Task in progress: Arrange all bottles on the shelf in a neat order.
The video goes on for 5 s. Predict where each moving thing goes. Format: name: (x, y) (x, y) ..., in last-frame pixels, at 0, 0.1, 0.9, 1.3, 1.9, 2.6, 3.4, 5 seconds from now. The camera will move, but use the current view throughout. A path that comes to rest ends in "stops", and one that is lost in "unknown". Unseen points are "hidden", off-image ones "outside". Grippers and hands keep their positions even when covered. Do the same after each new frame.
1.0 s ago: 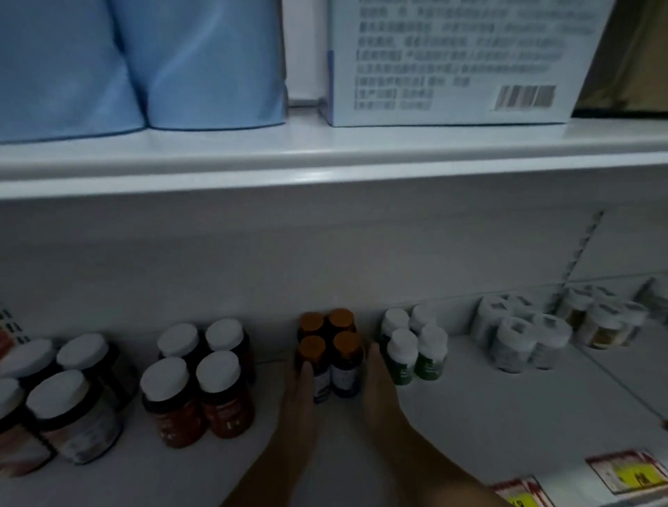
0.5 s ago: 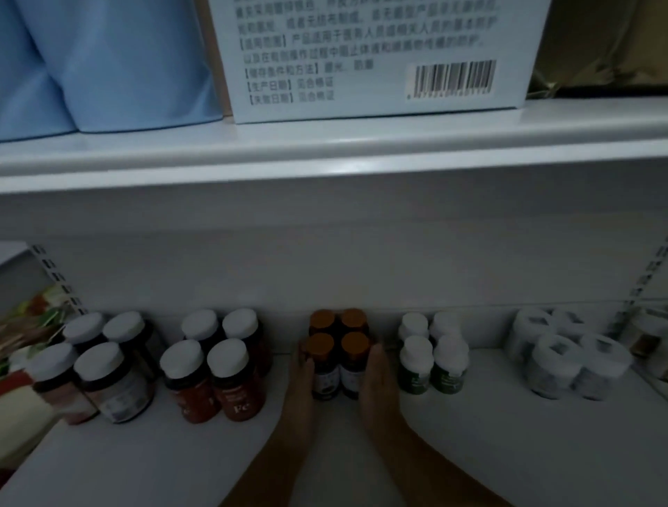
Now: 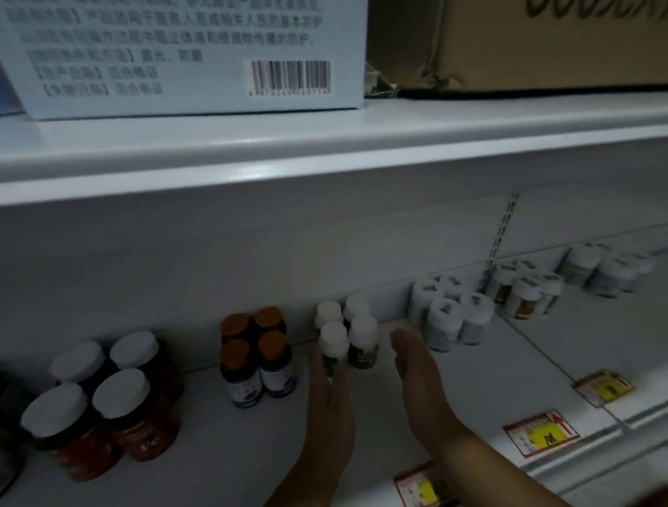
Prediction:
four small white bottles with orange labels: (523, 289) (523, 289) (523, 289) (523, 289) (523, 289) (523, 289) (518, 287) (588, 271)

